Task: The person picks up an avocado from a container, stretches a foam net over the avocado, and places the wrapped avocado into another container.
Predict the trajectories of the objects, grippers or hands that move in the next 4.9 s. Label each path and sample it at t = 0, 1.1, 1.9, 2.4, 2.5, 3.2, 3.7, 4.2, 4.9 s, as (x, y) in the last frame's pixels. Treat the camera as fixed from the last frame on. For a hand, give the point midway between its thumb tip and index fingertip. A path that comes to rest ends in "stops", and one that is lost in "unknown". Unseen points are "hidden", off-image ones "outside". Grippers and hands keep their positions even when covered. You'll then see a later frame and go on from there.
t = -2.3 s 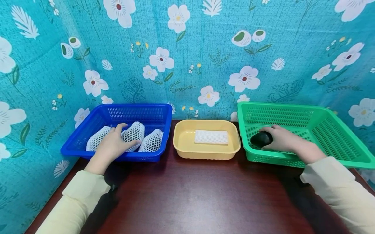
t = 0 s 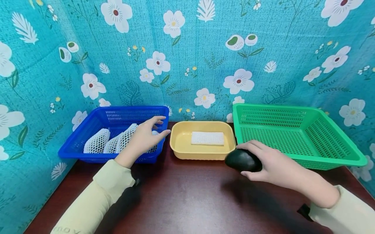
dark green avocado: (243, 161) (219, 184) (212, 186) stops
white foam net sleeve: (207, 138) (207, 138) (207, 138) (211, 138) (211, 138) (212, 133) (212, 131) (213, 132) (211, 138)
left hand: (171, 124) (205, 129) (210, 132) (207, 138) (207, 139) (206, 133) (205, 131) (206, 133) (203, 141)
right hand: (242, 162) (219, 185) (213, 186) (212, 184) (212, 185) (211, 185) (209, 185) (211, 175) (229, 152)

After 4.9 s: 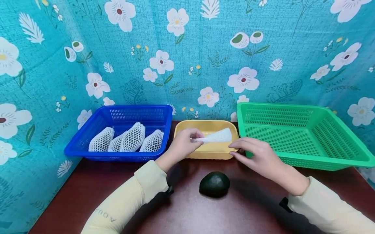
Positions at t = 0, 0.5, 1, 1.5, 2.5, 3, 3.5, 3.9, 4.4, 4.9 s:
white foam net sleeve: (215, 137) (210, 148) (209, 158) (205, 163) (203, 166) (205, 168) (203, 166) (199, 164) stops
left hand: (207, 141) (201, 151) (203, 163) (205, 162) (197, 159) (199, 162) (198, 164) (191, 161) (190, 163) (203, 167)
right hand: (233, 152) (232, 153) (225, 163) (219, 166) (219, 173) (220, 173) (217, 174) (219, 173) (219, 177) (212, 174)

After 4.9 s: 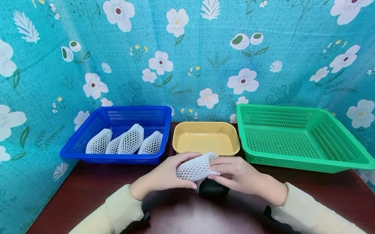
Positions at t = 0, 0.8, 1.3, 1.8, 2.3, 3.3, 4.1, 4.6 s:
dark green avocado: (214, 188) (214, 188) (214, 188) (214, 188) (213, 187) (218, 169) (211, 168) (208, 168)
white foam net sleeve: (197, 168) (184, 160) (176, 165) (177, 167) (177, 168) (179, 170) (188, 169) (192, 167)
left hand: (202, 169) (188, 164) (179, 168) (180, 170) (181, 171) (182, 173) (192, 170) (196, 168)
right hand: (212, 177) (215, 168) (220, 179) (219, 185) (218, 187) (223, 170) (213, 169) (213, 169)

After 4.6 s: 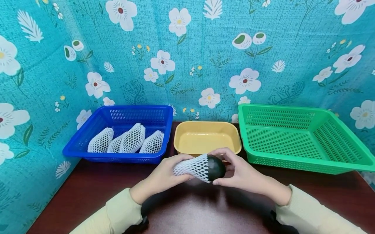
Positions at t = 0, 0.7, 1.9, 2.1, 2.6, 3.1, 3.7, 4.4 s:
dark green avocado: (210, 168) (208, 167) (204, 168) (204, 168) (202, 171) (201, 171) (195, 164) (167, 147)
white foam net sleeve: (193, 167) (199, 167) (202, 168) (203, 168) (204, 171) (203, 171) (198, 164) (170, 146)
left hand: (198, 168) (204, 168) (202, 168) (203, 169) (205, 170) (205, 171) (200, 165) (172, 146)
right hand: (214, 169) (220, 169) (222, 170) (224, 170) (222, 173) (221, 172) (229, 165) (234, 165)

